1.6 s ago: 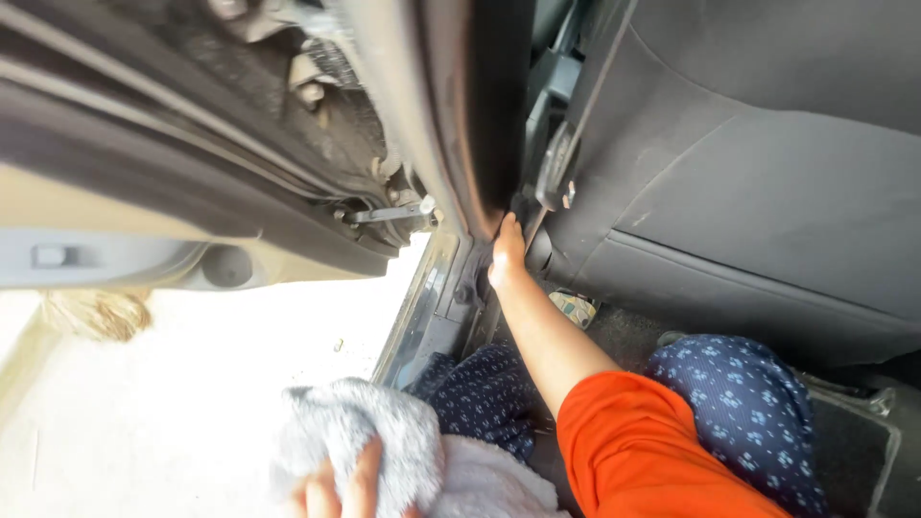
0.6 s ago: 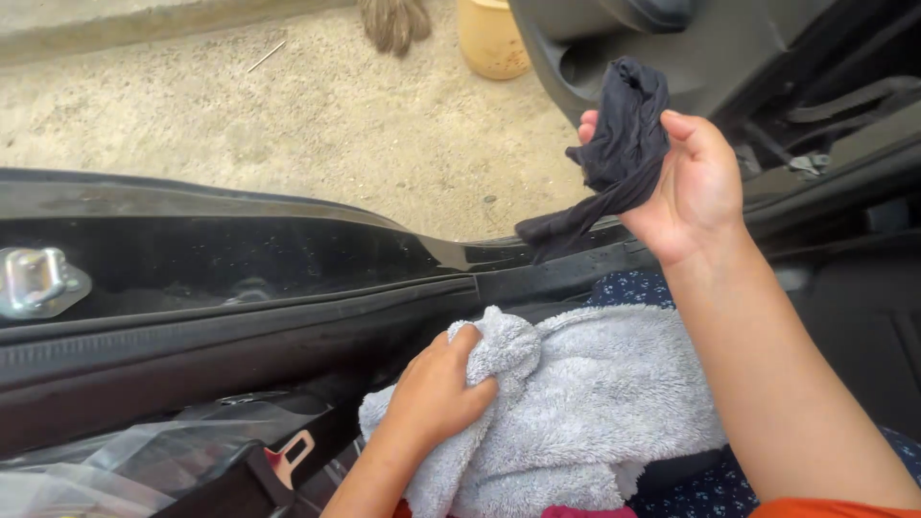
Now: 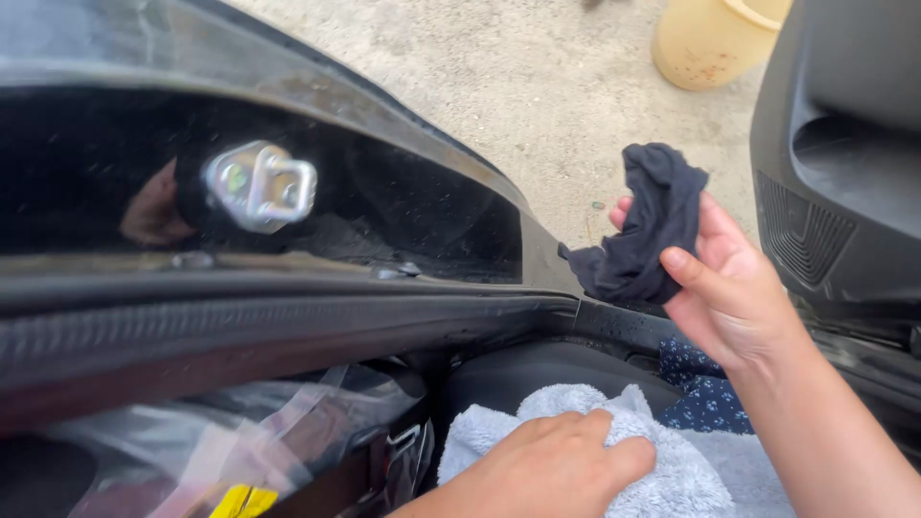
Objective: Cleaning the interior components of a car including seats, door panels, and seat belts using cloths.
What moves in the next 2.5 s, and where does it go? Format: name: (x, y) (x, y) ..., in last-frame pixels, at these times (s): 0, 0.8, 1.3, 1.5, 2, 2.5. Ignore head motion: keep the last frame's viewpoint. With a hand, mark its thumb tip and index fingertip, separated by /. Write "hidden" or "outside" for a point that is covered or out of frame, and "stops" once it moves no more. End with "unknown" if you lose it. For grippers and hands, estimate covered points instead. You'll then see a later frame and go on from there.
dark navy cloth: (648, 227) outside hidden hidden hidden hidden
fluffy light grey towel: (604, 453) outside outside outside outside outside
left hand: (611, 503)/(623, 463) outside outside outside outside outside

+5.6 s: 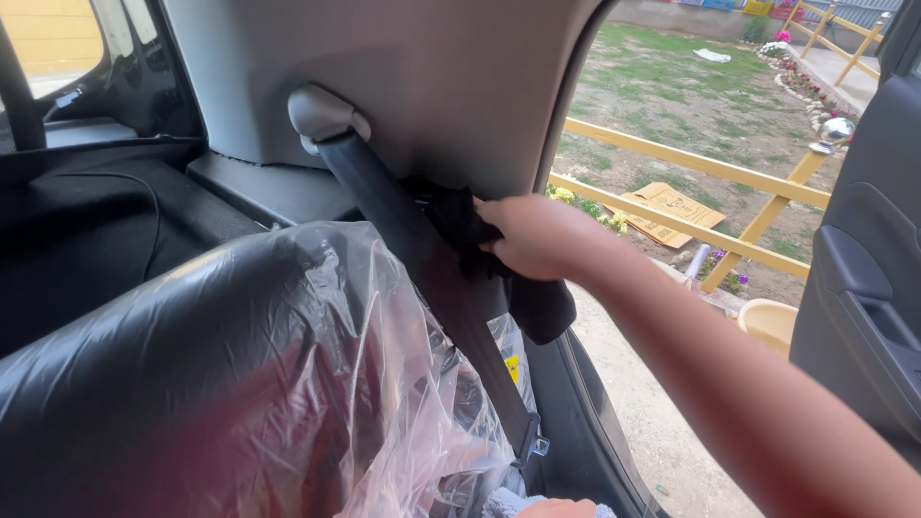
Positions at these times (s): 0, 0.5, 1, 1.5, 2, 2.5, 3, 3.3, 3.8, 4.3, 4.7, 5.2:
dark navy cloth: (463, 223) (456, 223) (442, 231) (528, 367) (551, 281) (587, 375) (601, 393) (619, 414) (568, 465) (576, 483) (680, 489) (780, 460)
fluffy light grey towel: hidden hidden (525, 511) outside outside outside outside outside outside outside outside outside
right hand: (493, 242)/(474, 200) (494, 254)/(463, 196) (469, 247)/(444, 192) (543, 388)/(527, 342) (527, 314)/(562, 280) (554, 398)/(589, 377) (594, 424)/(602, 393) (606, 435)/(630, 411) (558, 493)/(560, 471) (573, 505)/(579, 489) (666, 499)/(686, 490) (776, 467)/(795, 447)

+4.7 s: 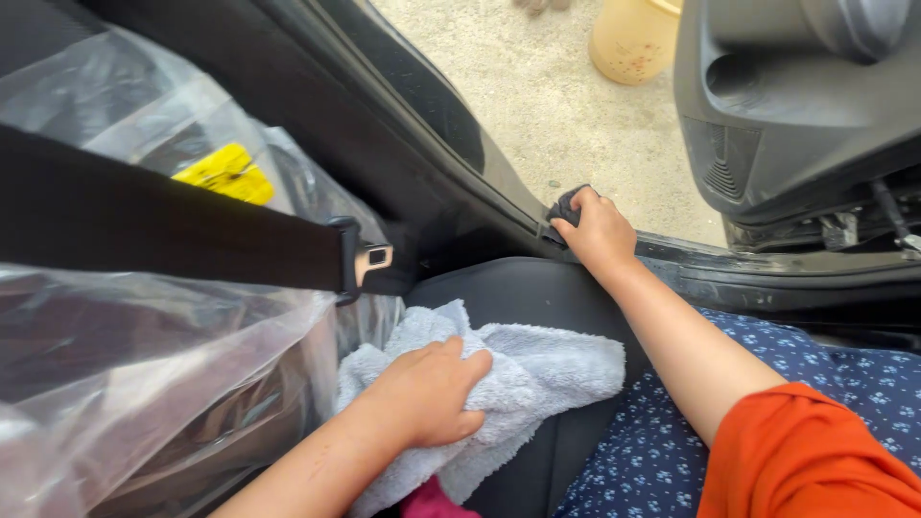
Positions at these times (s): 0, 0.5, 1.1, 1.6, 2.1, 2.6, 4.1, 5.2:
dark navy cloth: (567, 210) (678, 142) (480, 177) (513, 209) (447, 145) (581, 199) (568, 250) (581, 226)
fluffy light grey towel: (475, 396) (501, 367) (498, 342) (498, 343) (495, 349) (487, 336) (490, 312) (496, 320)
left hand: (474, 416)/(478, 369) (504, 343)/(496, 303) (540, 313)/(520, 277) (536, 315)/(520, 278) (540, 316)/(523, 277) (532, 319)/(516, 281) (519, 322)/(503, 284) (523, 320)/(509, 281)
right hand: (553, 227)/(573, 209) (674, 154)/(696, 117) (475, 238)/(484, 167) (516, 232)/(516, 185) (452, 205)/(453, 142) (576, 203)/(574, 179) (584, 264)/(561, 245) (591, 236)/(581, 211)

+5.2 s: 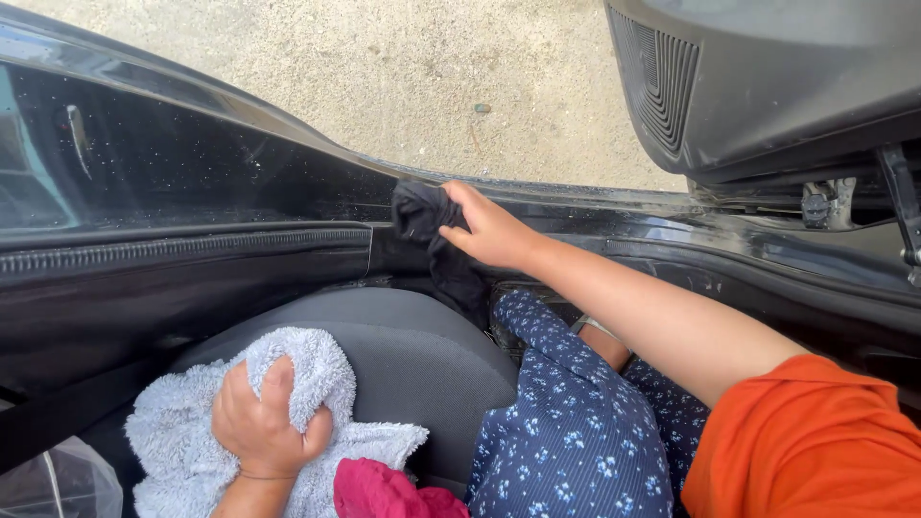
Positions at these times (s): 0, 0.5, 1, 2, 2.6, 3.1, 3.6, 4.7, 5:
dark navy cloth: (432, 230) (434, 199) (588, 202) (757, 244) (749, 225) (669, 218) (611, 239) (633, 227) (621, 223)
fluffy light grey towel: (259, 429) (266, 406) (263, 399) (277, 399) (297, 400) (299, 388) stops
left hand: (322, 402)/(287, 360) (321, 406)/(287, 362) (323, 386)/(290, 346) (314, 389)/(282, 359) (321, 384)/(290, 354) unknown
right hand: (444, 245)/(434, 205) (443, 279)/(432, 221) (588, 278)/(578, 225) (727, 286)/(718, 249) (729, 278)/(716, 229) (672, 260)/(663, 217) (624, 283)/(597, 248) (645, 239)/(641, 205) (625, 226)/(618, 203)

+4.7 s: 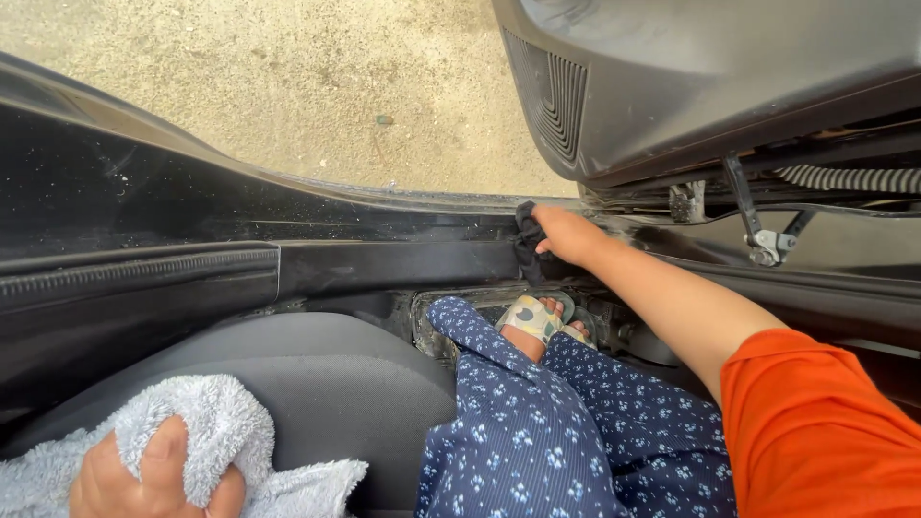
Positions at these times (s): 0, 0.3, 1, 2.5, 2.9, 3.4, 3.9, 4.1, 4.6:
dark navy cloth: (531, 237) (520, 235) (122, 233) (133, 212) (69, 229) (275, 221) (579, 215) (479, 231) (558, 281)
fluffy light grey towel: (180, 453) (181, 454) outside outside outside (149, 510) (129, 517) outside outside
left hand: (212, 462)/(174, 423) (231, 461)/(187, 416) (244, 453)/(193, 409) (239, 481)/(185, 439) (239, 477)/(186, 431) (249, 460)/(195, 413) (247, 456)/(190, 412) (241, 462)/(186, 423) outside/(98, 489)
right hand: (542, 248)/(536, 217) (524, 237)/(515, 216) (125, 232)/(93, 201) (156, 234)/(186, 181) (83, 247)/(108, 211) (300, 236)/(311, 227) (553, 230)/(551, 230) (496, 222)/(506, 217) (624, 252)/(620, 230)

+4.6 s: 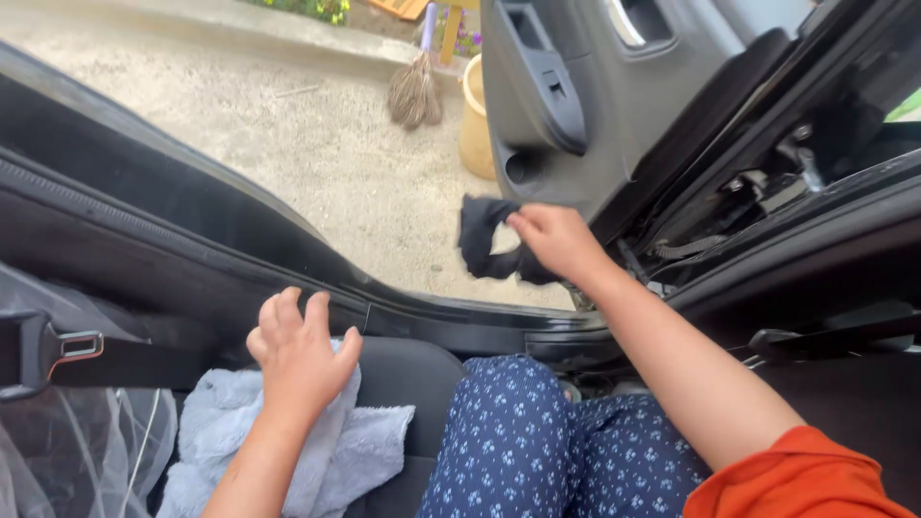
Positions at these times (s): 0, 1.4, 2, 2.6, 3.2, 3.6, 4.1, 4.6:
dark navy cloth: (497, 239) (519, 237) (563, 342) (652, 387) (902, 120) (780, 92) outside (349, 2)
rear car door: (626, 94) (543, 101) (439, 173) (401, 177) stops
left hand: (355, 338)/(328, 301) (446, 138)/(454, 123) (455, 320)/(449, 282) (645, 383)/(639, 341) (343, 303)/(328, 267) (328, 324)/(291, 255) (43, 347)/(23, 260) outside
right hand: (513, 220)/(519, 222) (556, 193)/(527, 209) (657, 279)/(616, 289) (726, 447)/(703, 349) (859, 139)/outside (756, 108)/(805, 72) outside (350, 52)/outside

